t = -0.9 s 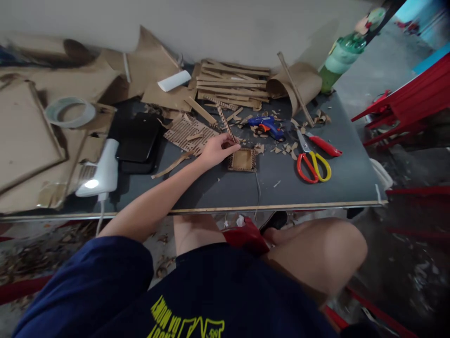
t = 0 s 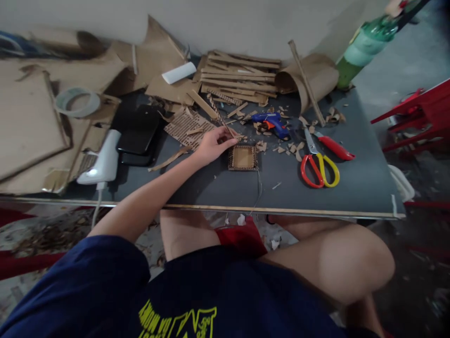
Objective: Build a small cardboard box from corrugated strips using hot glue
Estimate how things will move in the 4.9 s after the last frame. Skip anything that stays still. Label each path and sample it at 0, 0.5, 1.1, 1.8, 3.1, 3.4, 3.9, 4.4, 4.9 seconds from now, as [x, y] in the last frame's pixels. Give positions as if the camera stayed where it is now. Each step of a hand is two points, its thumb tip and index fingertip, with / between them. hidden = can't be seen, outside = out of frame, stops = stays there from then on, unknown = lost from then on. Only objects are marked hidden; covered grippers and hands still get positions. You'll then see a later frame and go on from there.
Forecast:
corrugated cardboard strip: [221, 119] [221, 121] [224, 120] [223, 119] [243, 152] [240, 161] [240, 161] [240, 161] hidden
white tissue roll: [179, 72] [179, 72] [179, 72] [179, 72] [189, 45] [253, 120] [252, 136] [262, 133] [278, 118]
left hand: [237, 141]/[235, 136] [236, 139]/[233, 134] [238, 142]/[236, 137] [235, 138]/[232, 141] [186, 62]/[185, 71] [242, 128]/[240, 142] [179, 87]/[191, 118] [202, 108]/[196, 104] [237, 154]/[230, 160]

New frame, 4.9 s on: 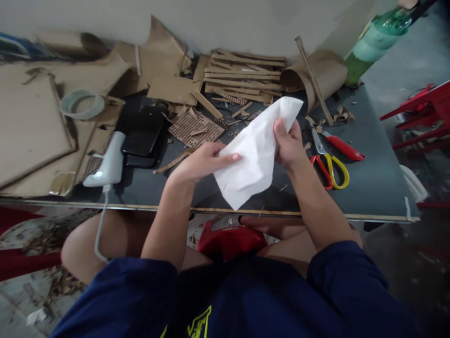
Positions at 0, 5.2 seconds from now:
white tissue roll: [287, 117] [209, 91]
white tissue piece: [243, 169] [314, 235]
left hand: [244, 156]/[237, 161] [323, 239]/[329, 226]
right hand: [276, 119]/[263, 120] [249, 157]/[249, 155]

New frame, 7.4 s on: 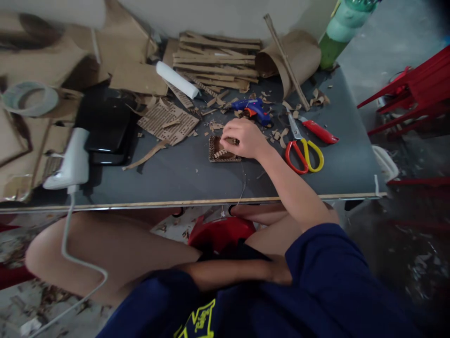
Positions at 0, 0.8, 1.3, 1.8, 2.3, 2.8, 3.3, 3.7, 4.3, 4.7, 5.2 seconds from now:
corrugated cardboard strip: [224, 150] [227, 150] [230, 147] [232, 143] [225, 128] [220, 131] [217, 137] [215, 134] [229, 116] [222, 125] [219, 117]
white tissue piece: hidden hidden [108, 53] [108, 53] [108, 53] [108, 53] [131, 16] [159, 37] stops
right hand: [220, 142]/[222, 145] [221, 152]/[222, 149] [223, 152]/[223, 148] [229, 147]/[228, 147] [225, 133]/[222, 125] [222, 135]/[222, 129] [220, 140]/[221, 138] [219, 140]/[219, 137] [232, 125]/[230, 116] [226, 130]/[225, 121] [230, 125]/[228, 109]

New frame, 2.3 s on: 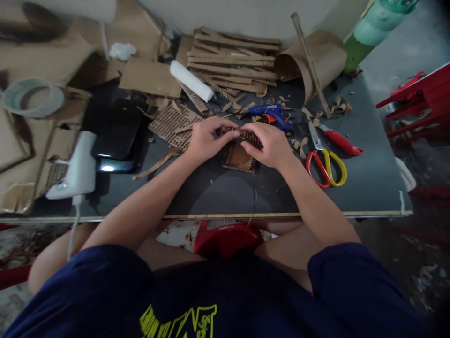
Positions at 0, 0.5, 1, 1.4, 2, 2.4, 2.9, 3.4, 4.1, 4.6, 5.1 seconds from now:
corrugated cardboard strip: [243, 135] [237, 139] [234, 145] [232, 141] [249, 123] [241, 133] [239, 124] [244, 139] [239, 108] [258, 102] [261, 104]
white tissue piece: [122, 52] [122, 52] [143, 9] [175, 33] stops
left hand: [240, 132]/[236, 130] [187, 73]/[193, 87] [162, 14]/outside [185, 54]/[175, 61] [240, 172]/[245, 142] [246, 150]/[246, 120] [242, 130]/[241, 117] [237, 133]/[243, 122] [236, 130]/[239, 110] [244, 143]/[244, 128] [240, 135]/[245, 128]
right hand: [243, 141]/[239, 132] [240, 143]/[239, 136] [237, 149]/[237, 145] [236, 149]/[236, 144] [253, 133]/[250, 122] [246, 138]/[244, 129] [250, 134]/[249, 116] [240, 141]/[238, 134] [247, 141]/[245, 144] [248, 136]/[245, 141] [249, 134]/[245, 139]

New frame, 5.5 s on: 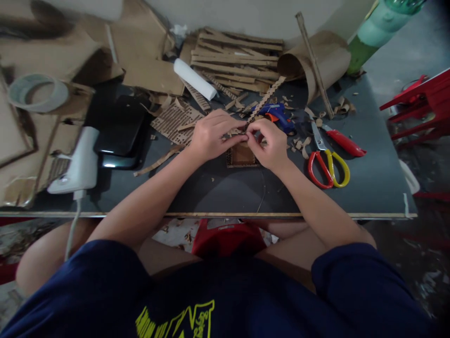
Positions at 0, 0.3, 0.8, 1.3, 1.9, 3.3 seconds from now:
left hand: [246, 137]/[245, 125] [245, 133]/[245, 126] [241, 128]/[247, 125] [242, 128]/[247, 125] [239, 127]/[243, 123] [242, 132]/[247, 127]

